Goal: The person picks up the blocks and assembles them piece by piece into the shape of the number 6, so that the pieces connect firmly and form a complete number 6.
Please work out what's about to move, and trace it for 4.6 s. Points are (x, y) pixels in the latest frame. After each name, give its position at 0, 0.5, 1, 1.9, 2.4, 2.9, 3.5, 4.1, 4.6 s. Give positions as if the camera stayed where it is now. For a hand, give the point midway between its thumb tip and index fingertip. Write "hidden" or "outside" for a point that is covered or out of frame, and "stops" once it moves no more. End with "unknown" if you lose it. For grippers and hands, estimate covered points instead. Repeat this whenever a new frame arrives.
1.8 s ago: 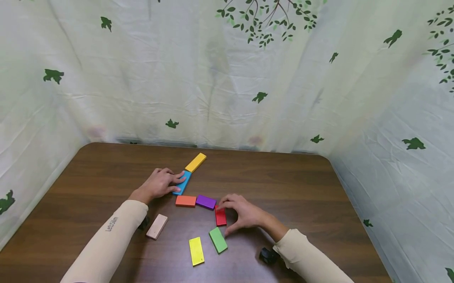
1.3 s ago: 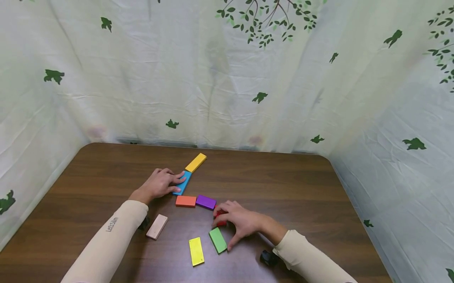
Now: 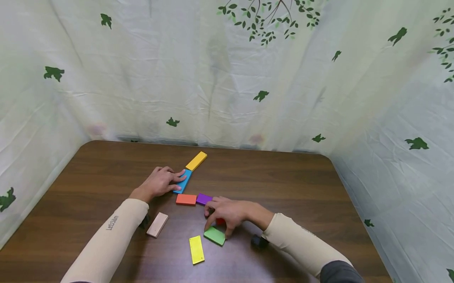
green block: (215, 236) (213, 232) (211, 231) (211, 229) (211, 231) (207, 236) (202, 229) stops
bright yellow block: (196, 250) (196, 250) (196, 250) (196, 250) (196, 250) (196, 250) (196, 250) (188, 245) (187, 245)
right hand: (208, 235) (205, 232) (204, 234) (203, 233) (204, 234) (199, 236) (184, 239) (180, 245) (179, 246)

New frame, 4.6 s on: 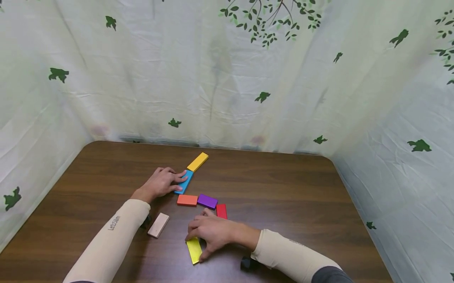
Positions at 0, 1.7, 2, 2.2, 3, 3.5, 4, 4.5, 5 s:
bright yellow block: (194, 250) (189, 235) stops
right hand: (186, 251) (181, 238) stops

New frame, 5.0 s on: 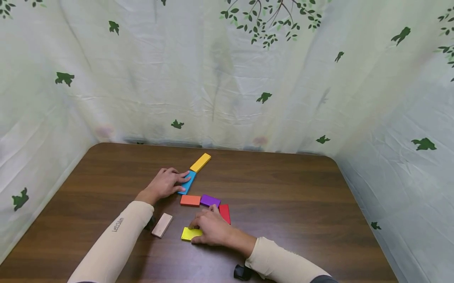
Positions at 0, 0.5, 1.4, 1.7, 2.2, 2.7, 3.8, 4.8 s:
pale wooden block: (162, 226) (162, 226) (162, 226) (163, 225) (164, 225) (164, 224) (171, 207) (173, 203)
left hand: (182, 182) (183, 183) (164, 207) (161, 219) (161, 225) (162, 223) (167, 206) (169, 202)

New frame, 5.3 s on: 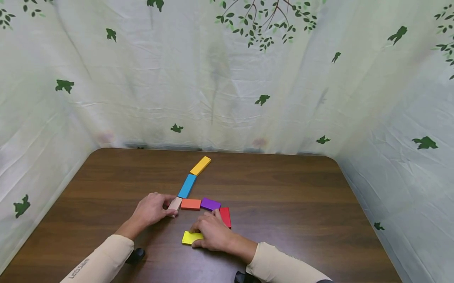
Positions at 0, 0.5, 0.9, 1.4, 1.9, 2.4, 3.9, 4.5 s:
bright yellow block: (193, 238) (193, 238) (193, 238) (193, 238) (193, 238) (193, 238) (190, 236) (182, 230)
left hand: (170, 206) (171, 205) (171, 206) (170, 202) (175, 199) (179, 196) stops
right hand: (184, 238) (184, 239) (184, 239) (184, 239) (184, 239) (184, 239) (182, 236) (175, 230)

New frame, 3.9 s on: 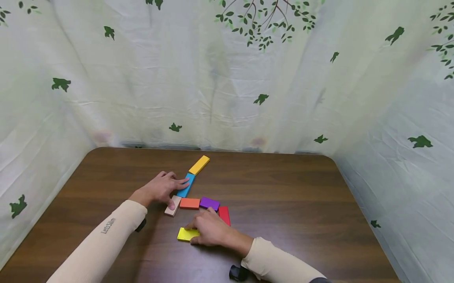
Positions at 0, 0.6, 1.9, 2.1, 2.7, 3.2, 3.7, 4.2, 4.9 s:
bright yellow block: (189, 235) (181, 230) (174, 226) (173, 225) (171, 225) (169, 225) stops
right hand: (181, 236) (174, 230) (167, 226) (166, 226) (163, 225) (162, 224) (161, 225) (163, 228) (160, 225)

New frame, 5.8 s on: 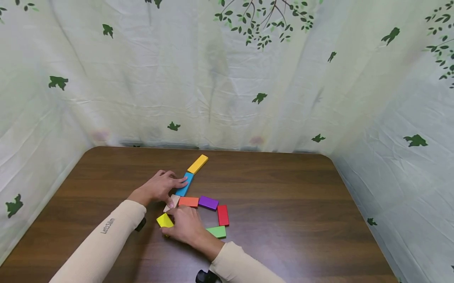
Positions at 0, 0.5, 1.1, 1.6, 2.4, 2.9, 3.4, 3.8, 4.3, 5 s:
green block: (216, 232) (216, 232) (216, 232) (213, 234) (202, 237) (194, 238) (184, 241) (179, 240) stops
right hand: (158, 223) (182, 223) (200, 231) (207, 235) (197, 235) (188, 236) (179, 239) (174, 239) stops

